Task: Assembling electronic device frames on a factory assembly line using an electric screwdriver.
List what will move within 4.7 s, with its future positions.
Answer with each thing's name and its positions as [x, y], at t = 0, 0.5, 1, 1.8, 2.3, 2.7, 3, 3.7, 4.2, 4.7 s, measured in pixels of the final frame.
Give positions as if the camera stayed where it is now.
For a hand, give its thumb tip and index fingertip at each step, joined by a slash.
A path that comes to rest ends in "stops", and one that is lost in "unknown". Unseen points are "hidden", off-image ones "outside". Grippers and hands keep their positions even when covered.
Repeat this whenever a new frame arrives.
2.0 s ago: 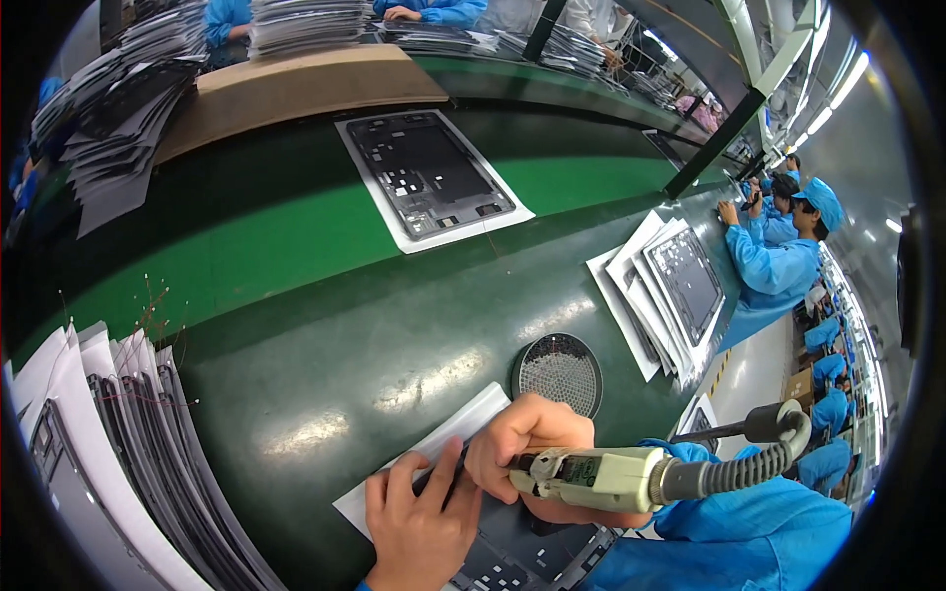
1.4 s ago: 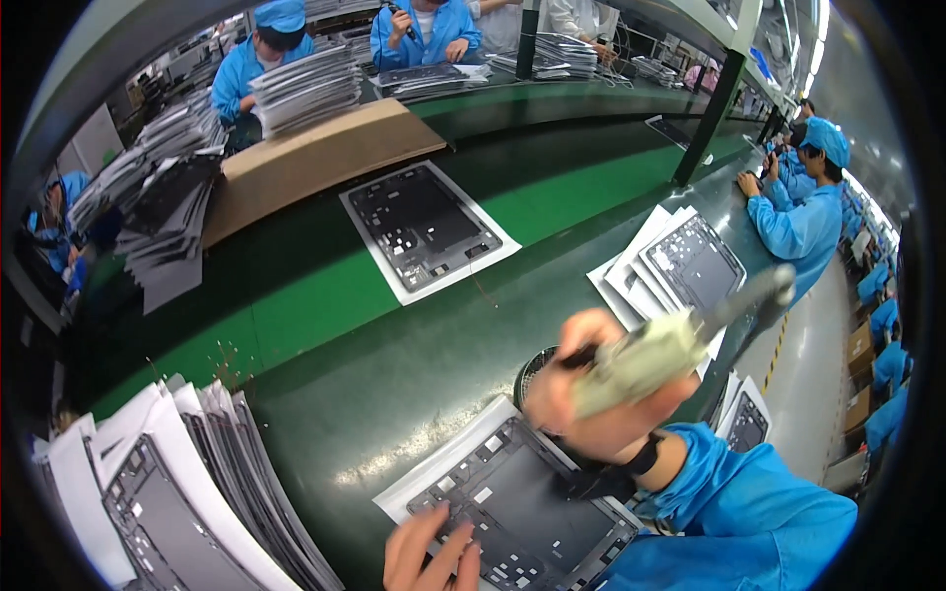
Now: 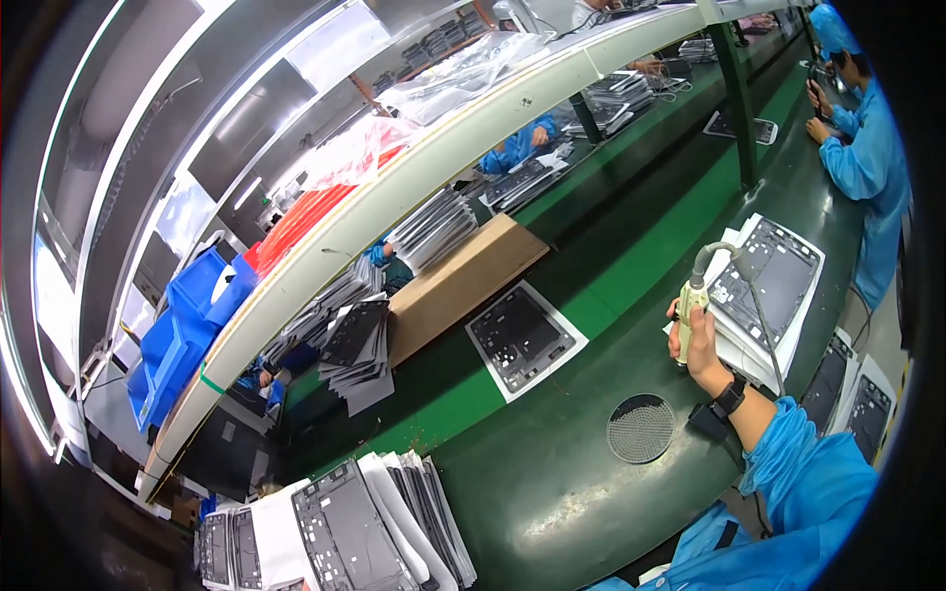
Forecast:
black device frame on white sheet: [522, 338] [522, 338] [522, 338] [522, 338] [522, 338] [496, 356] [500, 350] [509, 358] [556, 476] [603, 461]
left hand: outside/[316, 577] outside/[315, 576] outside/[308, 581] [485, 409]/[450, 406] [471, 411]/[445, 406] [457, 414]/[438, 406] [464, 411]/[460, 409] [492, 415]/[489, 399] [536, 574]/[525, 543] outside
right hand: [700, 303]/[674, 316] [702, 300]/[676, 315] [702, 300]/[675, 314] [702, 293]/[674, 313] [693, 298]/[671, 314] [692, 302]/[671, 315] [681, 309]/[666, 318] [695, 301]/[671, 315] stops

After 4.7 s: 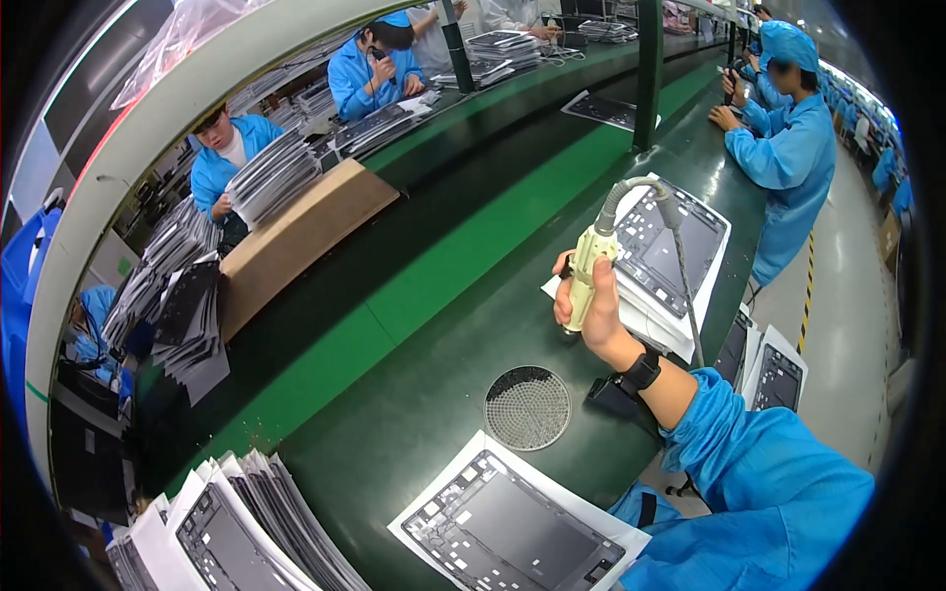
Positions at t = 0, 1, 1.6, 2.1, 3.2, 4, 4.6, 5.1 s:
cream electric screwdriver: [588, 275] [586, 282] [577, 302] [584, 300] [575, 377] [509, 455] [495, 453] [497, 457]
left hand: outside [483, 510]/[480, 484] [489, 507]/[486, 478] [491, 508]/[486, 479] stops
right hand: [605, 252]/[561, 273] [610, 275]/[558, 281] [618, 303]/[546, 293] [625, 298]/[552, 288] [620, 396]/[531, 367] [529, 475]/[473, 439] [515, 473]/[469, 439] [467, 461]/[463, 445]

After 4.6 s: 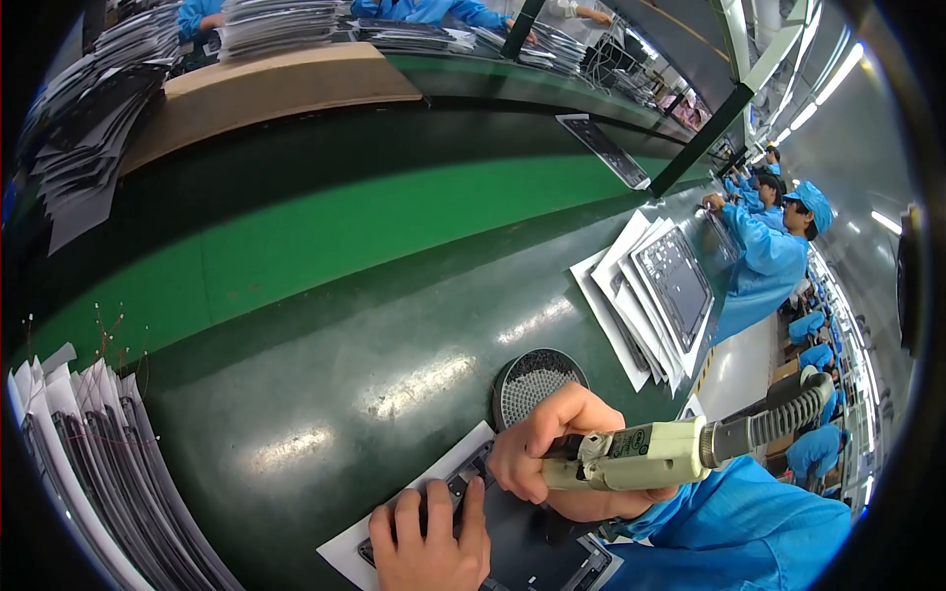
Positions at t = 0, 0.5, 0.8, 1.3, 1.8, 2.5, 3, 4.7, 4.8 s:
cream electric screwdriver: [628, 458] [614, 465] [713, 407] [684, 393] [679, 399] [614, 508] [595, 519] [609, 257] [607, 259]
black device frame on white sheet: [500, 532] [500, 532] [500, 532] [500, 532] [500, 532] [500, 532] [500, 532] [426, 587] outside
left hand: [473, 524]/[474, 488] [471, 520]/[468, 492] [467, 524]/[463, 496] [466, 522]/[460, 499] [465, 523]/[460, 499] [465, 537]/[453, 507] [472, 533]/[458, 502] outside unknown
right hand: [695, 478]/[534, 437] [577, 474]/[523, 446] [753, 435]/[653, 383] [731, 418]/[621, 371] [726, 425]/[618, 378] [550, 539]/[507, 485] [561, 539]/[491, 495] [602, 297]/[607, 282] [601, 298]/[606, 283]

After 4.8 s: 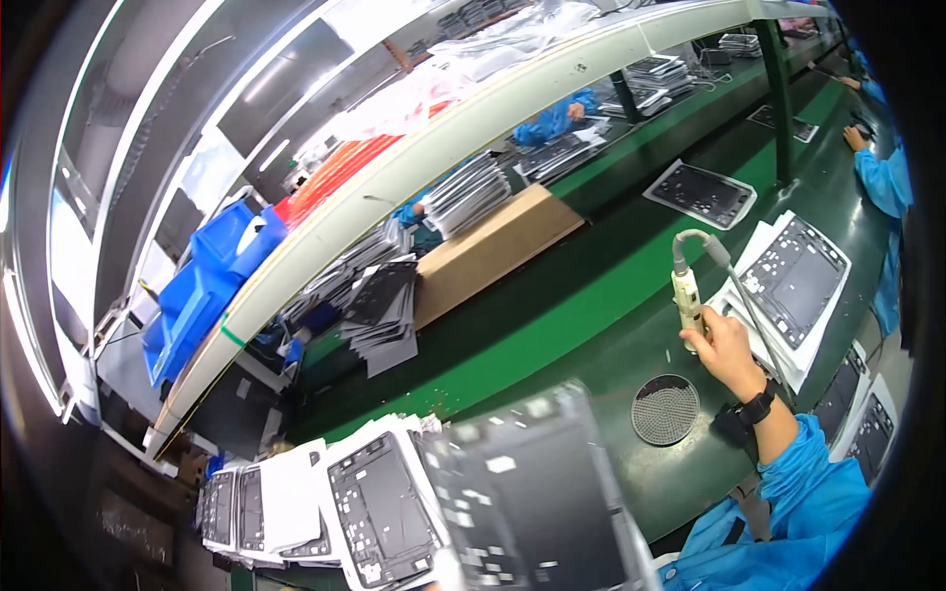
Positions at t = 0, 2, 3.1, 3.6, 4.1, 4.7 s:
cream electric screwdriver: [687, 304] [706, 381] [686, 405] [678, 425] [701, 452] [696, 313]
black device frame on white sheet: [535, 502] [382, 485] stops
left hand: outside/[479, 571] [673, 396]/[645, 355] [670, 431]/[648, 360] [673, 443]/[647, 374] [684, 454]/[674, 383] [586, 328]/[596, 323]
right hand: [685, 334]/[696, 320] [728, 370]/[710, 355] [661, 365]/[653, 336] [704, 413]/[699, 382] [654, 472]/[660, 405] [676, 319]/[683, 313]

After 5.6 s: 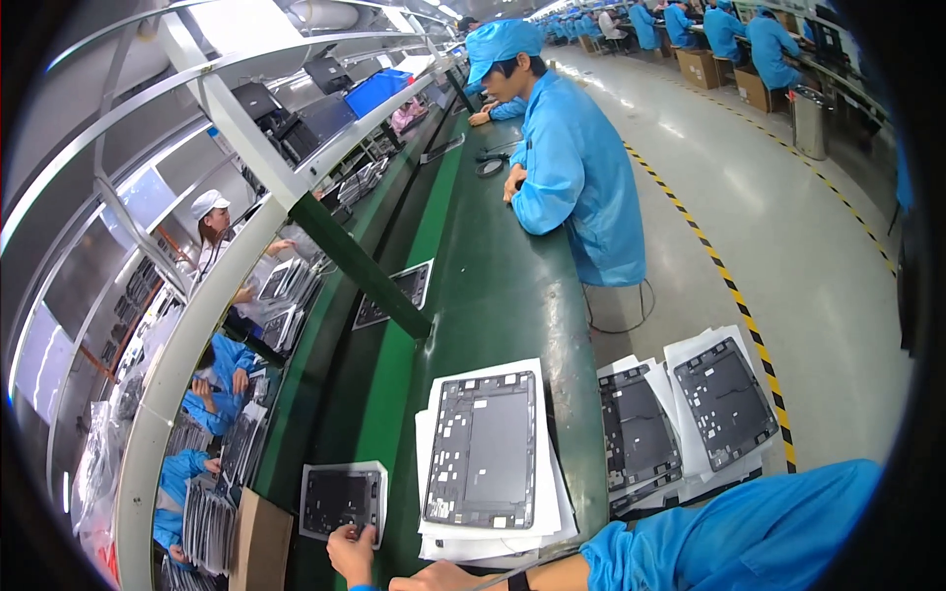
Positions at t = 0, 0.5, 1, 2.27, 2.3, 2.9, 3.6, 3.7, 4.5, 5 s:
cream electric screwdriver: hidden hidden [375, 581] [423, 584] [424, 583] outside outside outside outside outside
black device frame on white sheet: [341, 504] [341, 499] [341, 567] outside outside outside stops
left hand: [372, 537]/[360, 539] [358, 532]/[354, 525] outside outside outside outside outside stops
right hand: outside outside outside/[391, 582] [427, 590]/[409, 569] [429, 589]/[410, 567] outside outside outside outside outside

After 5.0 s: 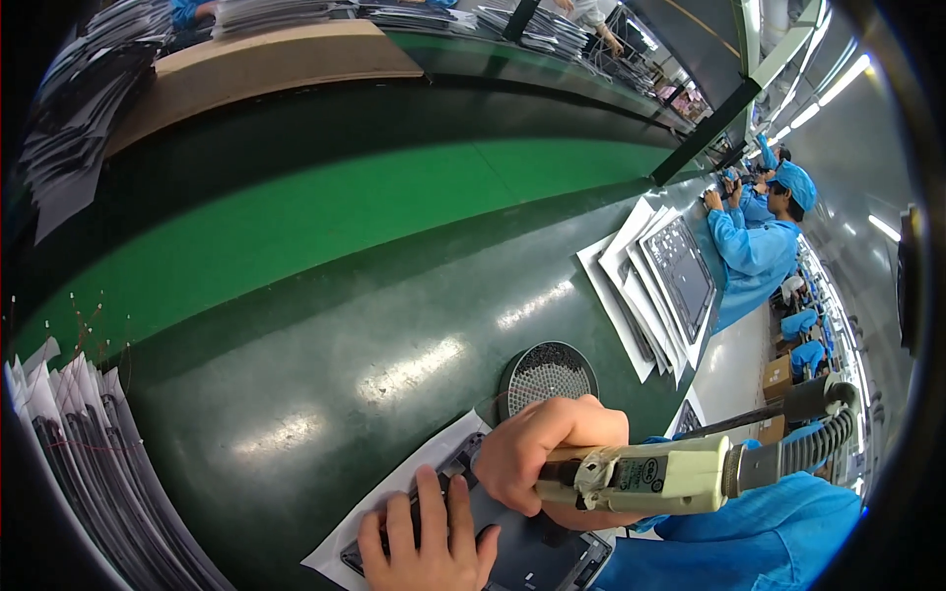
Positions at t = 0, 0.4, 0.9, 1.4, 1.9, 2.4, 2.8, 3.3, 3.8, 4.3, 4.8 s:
cream electric screwdriver: [643, 479] [612, 466] [710, 411] [692, 406] [768, 438] [623, 515] [583, 514] [639, 428] [665, 374] [633, 380] [633, 380]
black device frame on white sheet: [491, 532] [491, 532] [491, 532] [491, 532] [491, 532] [491, 532] [491, 532] hidden hidden hidden outside
left hand: [481, 530]/[449, 493] [479, 533]/[449, 487] [455, 528]/[439, 502] [444, 529]/[433, 508] [444, 528]/[436, 502] [443, 530]/[435, 503] [440, 520]/[431, 504] [415, 522]/[412, 498] [399, 485]/[391, 463] [505, 492]/[492, 469] unknown
right hand: [566, 522]/[512, 471] [574, 465]/[488, 433] [755, 405]/[657, 385] [701, 400]/[619, 381] [763, 471]/[687, 427] [561, 561]/[478, 501] [540, 560]/[465, 501] [417, 508]/[385, 484] [648, 349]/[613, 345] [572, 385]/[544, 384] outside

